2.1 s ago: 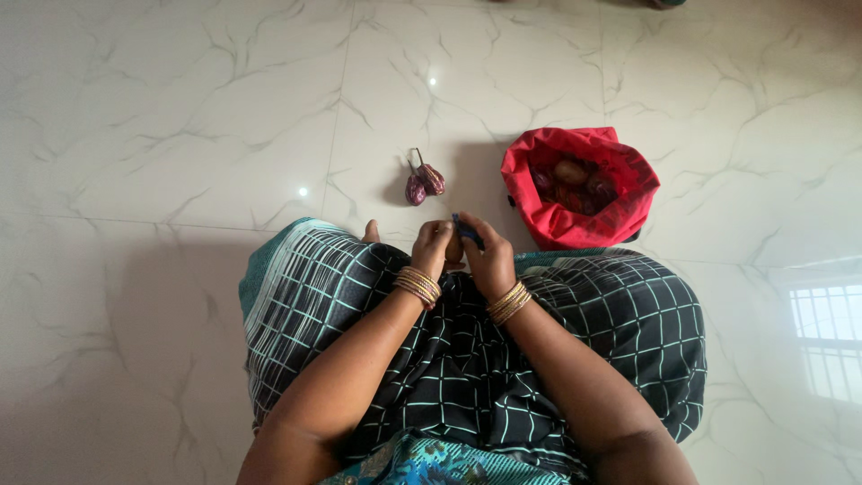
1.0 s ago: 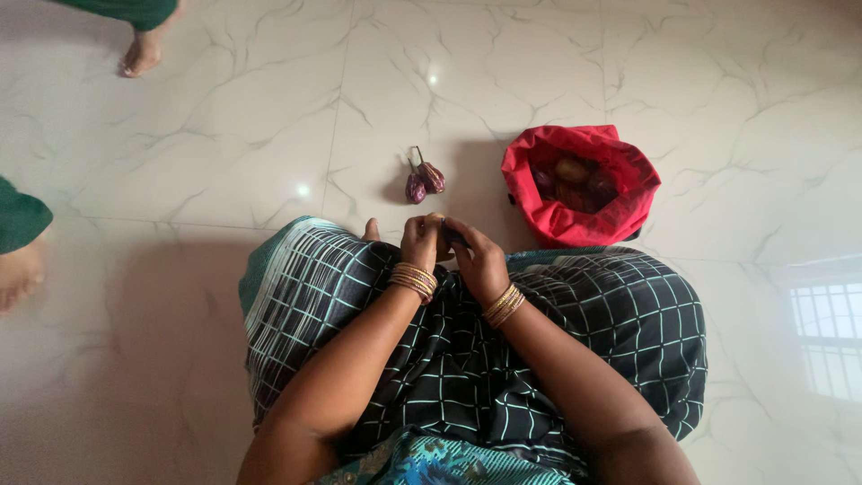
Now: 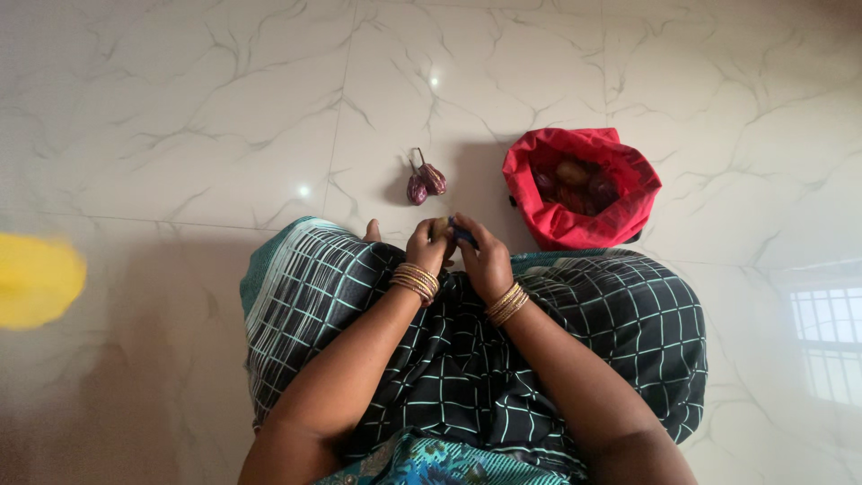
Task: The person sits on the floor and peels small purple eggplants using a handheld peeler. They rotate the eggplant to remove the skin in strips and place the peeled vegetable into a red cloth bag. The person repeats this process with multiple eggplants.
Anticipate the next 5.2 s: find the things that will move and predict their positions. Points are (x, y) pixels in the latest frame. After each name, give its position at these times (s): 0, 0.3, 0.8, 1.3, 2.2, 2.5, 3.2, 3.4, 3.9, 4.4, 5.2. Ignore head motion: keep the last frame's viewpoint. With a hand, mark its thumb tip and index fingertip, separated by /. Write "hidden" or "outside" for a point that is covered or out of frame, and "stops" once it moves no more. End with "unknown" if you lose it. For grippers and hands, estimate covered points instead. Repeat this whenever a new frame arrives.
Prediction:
brown potato: (440, 233) (455, 239) (455, 239) (454, 243) (453, 244) (447, 243) (458, 252) (449, 246) (452, 247) stops

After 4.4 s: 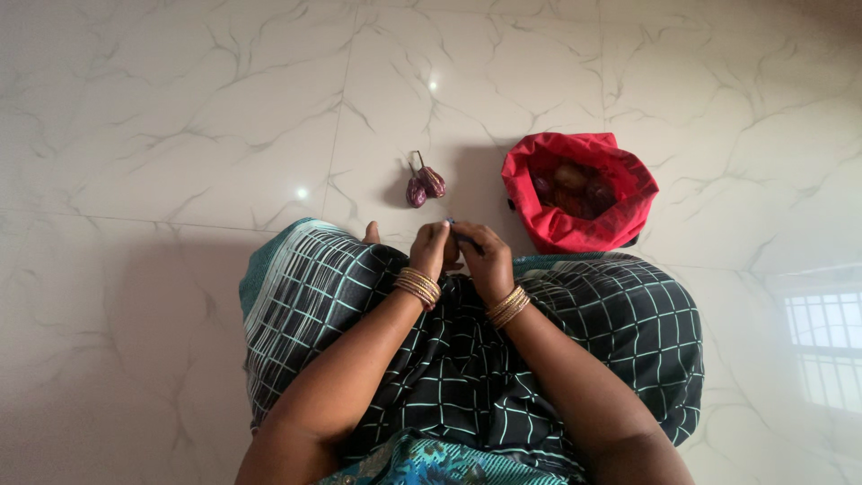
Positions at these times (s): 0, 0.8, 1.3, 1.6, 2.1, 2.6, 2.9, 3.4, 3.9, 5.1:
brown potato: (451, 249) (453, 253) (454, 253) (439, 242) (440, 243) (437, 238) (462, 249) (457, 235) (463, 238) (456, 229)
left hand: (445, 223)/(447, 227) (447, 227)/(452, 232) (446, 226)/(452, 231) (429, 219)/(434, 222) (430, 219)/(439, 221) (428, 215)/(432, 217) (452, 227)/(458, 229) (447, 215)/(453, 217) (452, 216)/(459, 218) (441, 214)/(449, 216)

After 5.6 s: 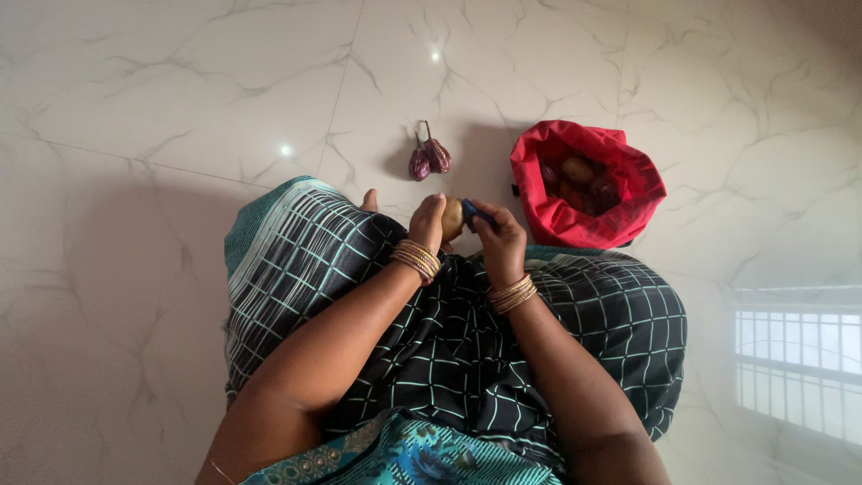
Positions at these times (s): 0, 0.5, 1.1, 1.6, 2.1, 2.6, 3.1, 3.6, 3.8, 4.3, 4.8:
small blue peeler: (473, 213) (472, 218) (461, 226) (460, 225) (467, 224) (470, 221) (462, 219) (459, 222) stops
left hand: (439, 195)/(447, 198) (441, 197)/(448, 208) (431, 191)/(435, 205) (437, 195)/(440, 213) (440, 193)/(446, 202) (441, 199)/(453, 202) (439, 202)/(447, 216) (430, 198)/(442, 210) stops
right hand: (474, 219)/(474, 205) (470, 220)/(471, 207) (458, 229)/(458, 215) (456, 228)/(455, 215) (461, 226)/(460, 211) (463, 220)/(465, 206) (462, 225)/(458, 211) stops

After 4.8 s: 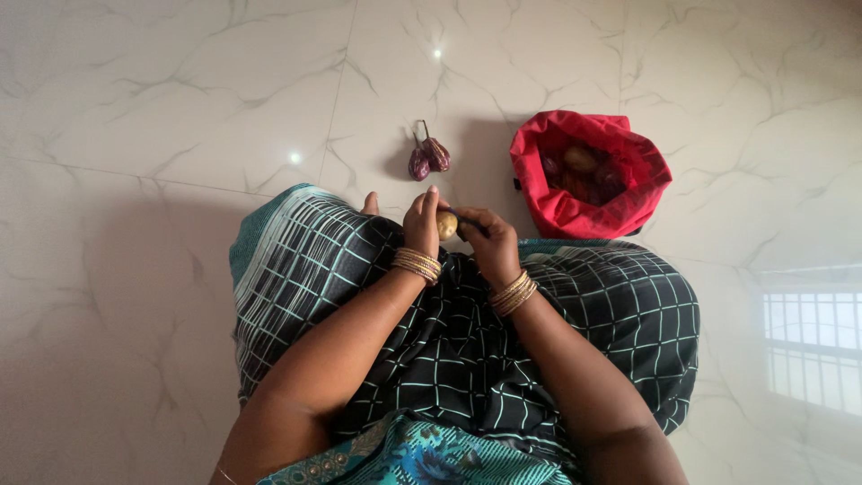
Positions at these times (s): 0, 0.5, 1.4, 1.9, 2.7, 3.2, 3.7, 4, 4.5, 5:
brown potato: (446, 225) (443, 227) (434, 222) (437, 224) (446, 233) (442, 231) (439, 230) (440, 228) (421, 222) (429, 225)
small blue peeler: (466, 224) (467, 225) (444, 222) (448, 216) (452, 213) (454, 215) (451, 221) (449, 224) (447, 229) hidden
left hand: (431, 189)/(442, 205) (427, 187)/(436, 198) (419, 184)/(423, 201) (423, 184)/(424, 198) (431, 189)/(443, 211) (422, 186)/(438, 212) (419, 181)/(435, 208) (427, 183)/(435, 208) (395, 183)/(420, 200) (408, 186)/(429, 203)
right hand: (461, 225)/(456, 209) (461, 225)/(456, 210) (453, 235)/(445, 223) (458, 230)/(451, 219) (464, 221)/(454, 209) (462, 225)/(456, 209) (460, 228)/(448, 215) (459, 229)/(448, 217) (449, 238)/(443, 220) (451, 234)/(444, 216)

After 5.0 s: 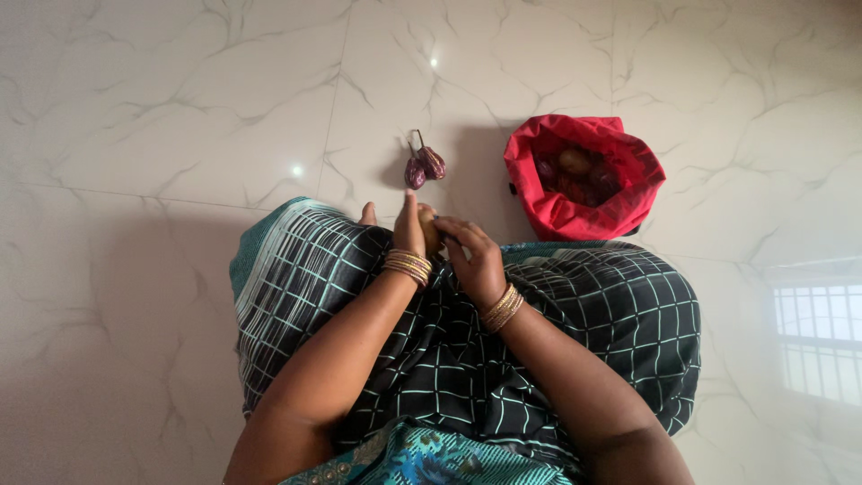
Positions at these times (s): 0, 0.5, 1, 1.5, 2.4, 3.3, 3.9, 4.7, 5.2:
brown potato: (428, 230) (449, 237) (449, 239) (449, 234) (433, 228) (443, 231) (439, 226) (455, 232) (451, 234)
small blue peeler: hidden hidden hidden hidden (443, 229) (457, 227) (458, 226) (472, 219) (467, 225)
left hand: (406, 193)/(427, 209) (439, 206)/(444, 219) (437, 207)/(449, 212) (434, 210)/(447, 217) (423, 201)/(426, 203) (435, 208)/(439, 209) (431, 204)/(431, 208) (444, 212)/(449, 214) (442, 207)/(444, 218)
right hand: (449, 239)/(440, 221) (460, 234)/(453, 215) (462, 231)/(453, 213) (463, 232)/(454, 215) (453, 241)/(445, 221) (461, 234)/(456, 211) (458, 234)/(454, 214) (470, 226)/(467, 208) (464, 231)/(460, 212)

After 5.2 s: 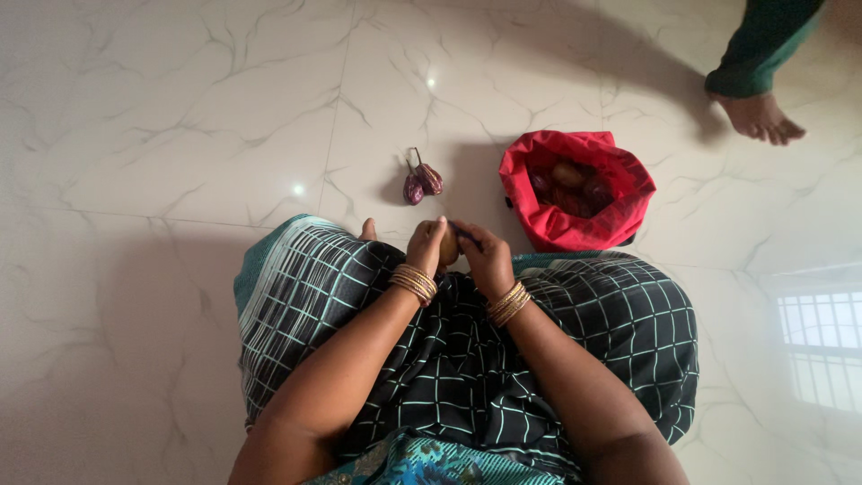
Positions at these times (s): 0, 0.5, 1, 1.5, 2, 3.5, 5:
small blue peeler: (463, 234) (461, 237) (460, 238) (444, 237) hidden (450, 237) (464, 229)
left hand: (439, 217)/(441, 229) (444, 220)/(446, 224) (442, 220)/(449, 230) (427, 212)/(441, 216) (426, 211)/(439, 221) (431, 218)/(425, 218) (448, 227)/(450, 230)

